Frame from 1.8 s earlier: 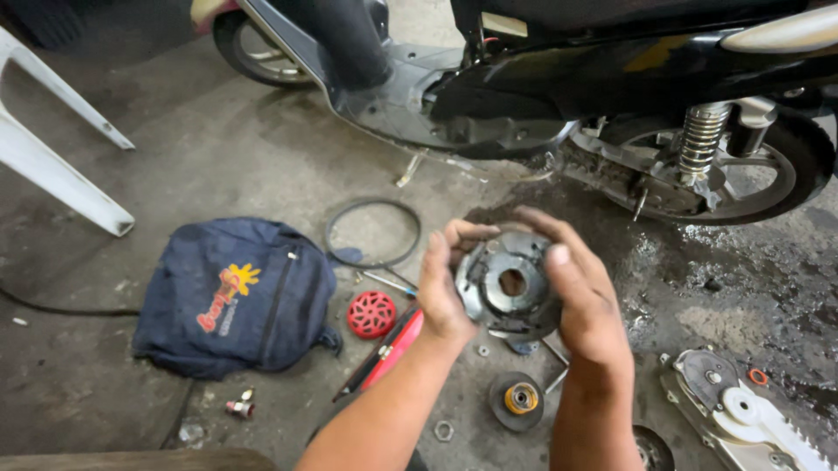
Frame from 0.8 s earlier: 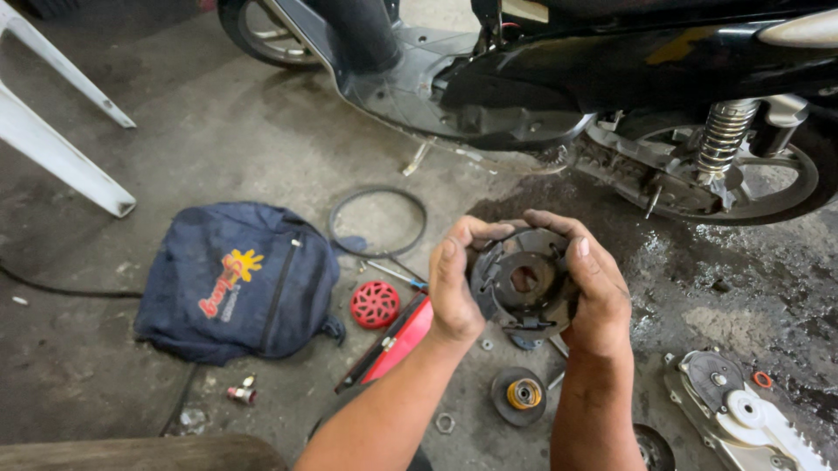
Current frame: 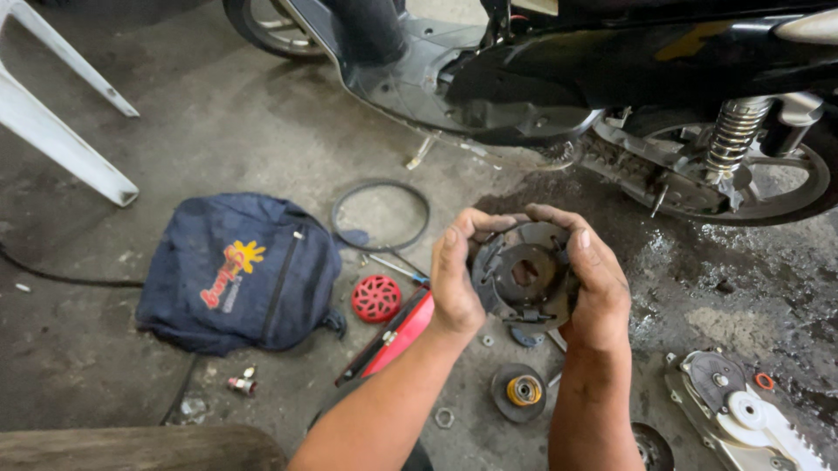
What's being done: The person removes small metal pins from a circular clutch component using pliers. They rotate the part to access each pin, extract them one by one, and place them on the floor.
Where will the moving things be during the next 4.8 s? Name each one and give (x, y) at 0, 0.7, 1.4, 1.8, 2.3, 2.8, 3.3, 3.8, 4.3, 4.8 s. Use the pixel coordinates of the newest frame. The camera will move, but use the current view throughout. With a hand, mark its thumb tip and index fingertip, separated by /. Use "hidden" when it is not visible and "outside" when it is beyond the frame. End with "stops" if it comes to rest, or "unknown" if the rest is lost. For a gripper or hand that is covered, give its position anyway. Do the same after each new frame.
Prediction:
round dark metal clutch assembly: (524, 275) (524, 282) (345, 211) (314, 205) (307, 189) (400, 304) (448, 308) (439, 318) (447, 322) (448, 334)
navy backpack with sun logo: (241, 272) (241, 272) (241, 272) (241, 272) (241, 272) (241, 272) (192, 255) (200, 252) (210, 248) (213, 256)
left hand: (451, 226)/(506, 225) (483, 251)/(500, 249) (293, 200)/(314, 190) (268, 197)/(290, 188) (283, 156)/(303, 165) (314, 324)/(310, 310) (192, 264)/(186, 270) (275, 252)/(261, 240) (221, 254)/(186, 240) (301, 245)/(291, 238)
right hand: (585, 228)/(536, 208) (575, 238)/(536, 231) (377, 247)/(369, 251) (260, 260)/(284, 227) (290, 188)/(275, 178) (422, 280)/(403, 279) (471, 286)/(453, 283) (459, 295)/(442, 294) (470, 301)/(454, 297) (468, 311)/(451, 308)

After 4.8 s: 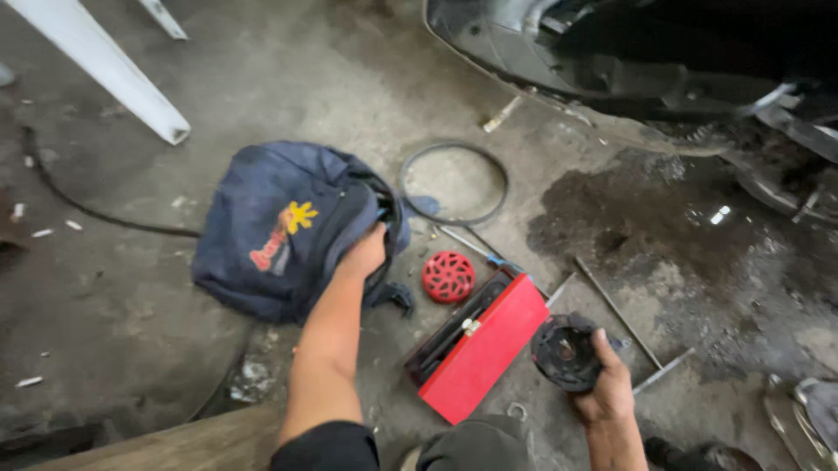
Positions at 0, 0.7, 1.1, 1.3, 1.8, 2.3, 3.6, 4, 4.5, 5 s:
round dark metal clutch assembly: (568, 352) (601, 346) (659, 301) (692, 340) (710, 388) (716, 392) outside outside outside (790, 375)
blue-handled needle-nose pliers: (373, 229) (373, 229) hidden hidden hidden hidden outside outside outside outside
navy backpack with sun logo: (299, 230) (307, 245) (308, 261) (308, 262) (313, 241) (308, 231) (311, 258) stops
left hand: (390, 220)/(377, 210) (312, 142)/(324, 160) (420, 235)/(403, 223) (434, 282)/(439, 272) (410, 259)/(429, 241) (359, 189)/(347, 196) outside outside (754, 369)/outside (705, 317)/outside
right hand: (600, 330)/(572, 320) (655, 323)/(613, 310) (716, 261)/(677, 261) (745, 294)/(705, 293) (762, 347)/(725, 352) (761, 356)/(731, 359) outside outside outside outside

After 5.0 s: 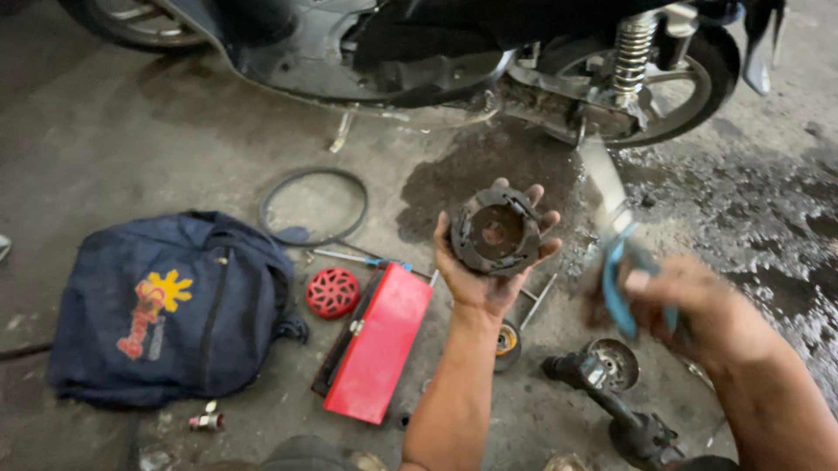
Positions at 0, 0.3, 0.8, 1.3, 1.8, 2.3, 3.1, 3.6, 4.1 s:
round dark metal clutch assembly: (496, 232) (490, 232) (501, 236) (508, 239) (501, 244) (504, 247) (503, 240) (511, 253) (518, 262)
blue-handled needle-nose pliers: (622, 235) (543, 290) (539, 294) (542, 291) (535, 297) (530, 295) (527, 290) (531, 297) (538, 306)
left hand: (438, 215)/(502, 179) (431, 204)/(507, 175) (442, 201)/(521, 178) (449, 199)/(527, 188) (437, 208)/(514, 194) (441, 213)/(524, 199) (449, 224)/(499, 178) (453, 229)/(520, 195) (467, 236)/(541, 216)
right hand: (632, 287)/(595, 296) (569, 332)/(541, 322) (560, 336)/(531, 324) (558, 332)/(553, 338) (553, 345)/(545, 351) (543, 338)/(531, 339) (528, 332)/(527, 323) (529, 336)/(514, 294) (536, 352)/(533, 322)

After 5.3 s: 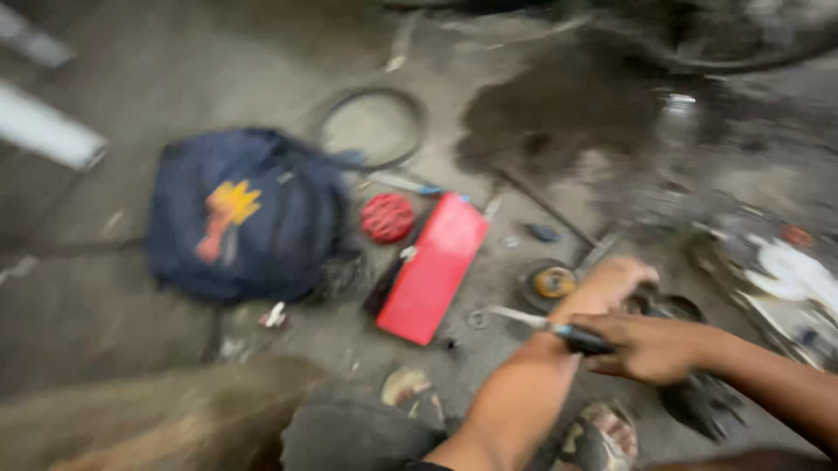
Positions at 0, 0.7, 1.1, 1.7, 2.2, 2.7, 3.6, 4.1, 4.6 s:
round dark metal clutch assembly: (343, 275) (343, 275) (343, 275) (343, 275) (295, 266) (289, 243) (589, 180) (596, 167) (607, 175)
blue-handled needle-nose pliers: (553, 327) (567, 292) (573, 291) (569, 262) (586, 263) (588, 247) (682, 162) (693, 165) (725, 163)
left hand: (670, 268)/(677, 266) (608, 251)/(621, 244) (606, 245)/(621, 240) (360, 188)/(351, 194) (285, 260)/(285, 290) (284, 238)/(277, 251) (574, 179)/(547, 137) (591, 155)/(556, 139) (576, 139)/(564, 130)
right hand: (589, 369)/(557, 342) (582, 327)/(575, 316) (593, 329)/(578, 310) (581, 309)/(567, 289) (600, 304)/(585, 276) (589, 291)/(588, 271) (627, 207)/(632, 194) (621, 201)/(639, 186) (650, 201)/(667, 186)

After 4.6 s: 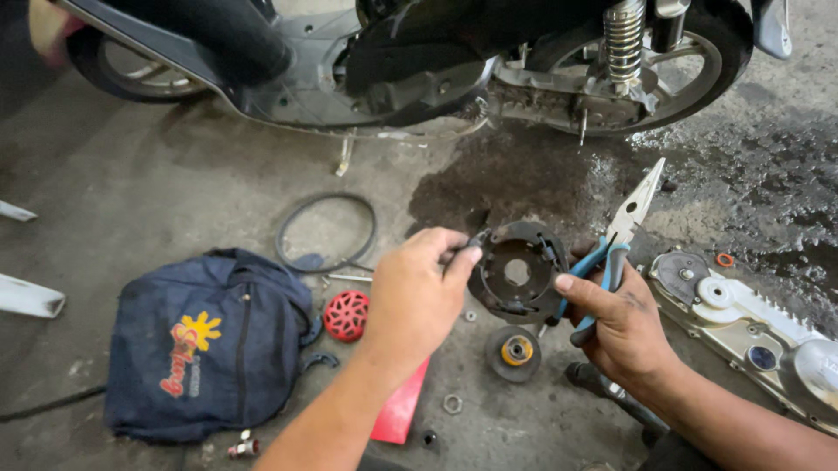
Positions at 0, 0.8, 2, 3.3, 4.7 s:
round dark metal clutch assembly: (517, 271) (529, 271) (571, 265) (551, 270) (550, 269)
blue-handled needle-nose pliers: (615, 241) (631, 241) (672, 238) (650, 235) (646, 235)
small metal clutch spring: (477, 241) (470, 242) (479, 234) (473, 225) (470, 222)
left hand: (476, 251)/(466, 243) (464, 242)/(472, 245) (466, 244)/(463, 229) (466, 237)/(472, 213) (467, 234)/(474, 207)
right hand: (565, 283)/(577, 264) (580, 281)/(588, 257) (619, 272)/(631, 259) (601, 276)/(610, 256) (598, 272)/(608, 264)

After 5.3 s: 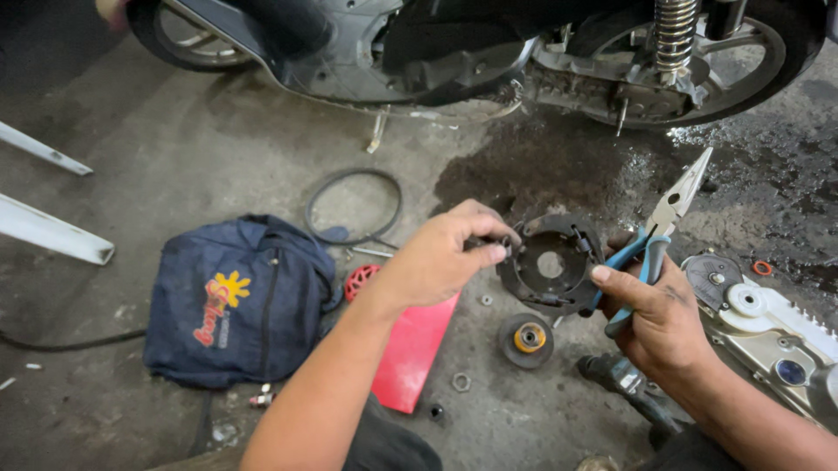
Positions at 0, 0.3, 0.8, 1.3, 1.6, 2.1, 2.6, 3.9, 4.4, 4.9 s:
round dark metal clutch assembly: (550, 266) (544, 269) (541, 273) (544, 273) (545, 279) (548, 274) (567, 272) (531, 242) stops
blue-handled needle-nose pliers: (655, 230) (649, 233) (642, 234) (643, 238) (640, 242) (648, 236) (713, 230) (565, 285) stops
left hand: (500, 256)/(514, 244) (502, 261)/(516, 249) (499, 254)/(512, 239) (485, 323)/(480, 320) (488, 328)/(476, 323) (491, 195)/(581, 219) (505, 235)/(563, 220) (491, 242)/(521, 185) stops
right hand: (601, 274)/(613, 249) (592, 277)/(606, 251) (588, 278)/(600, 253) (590, 282)/(606, 258) (589, 283)/(603, 258) (597, 278)/(614, 264) (689, 236)/(675, 226) (578, 318)/(551, 324) (578, 320)/(552, 330) (573, 317)/(552, 332)

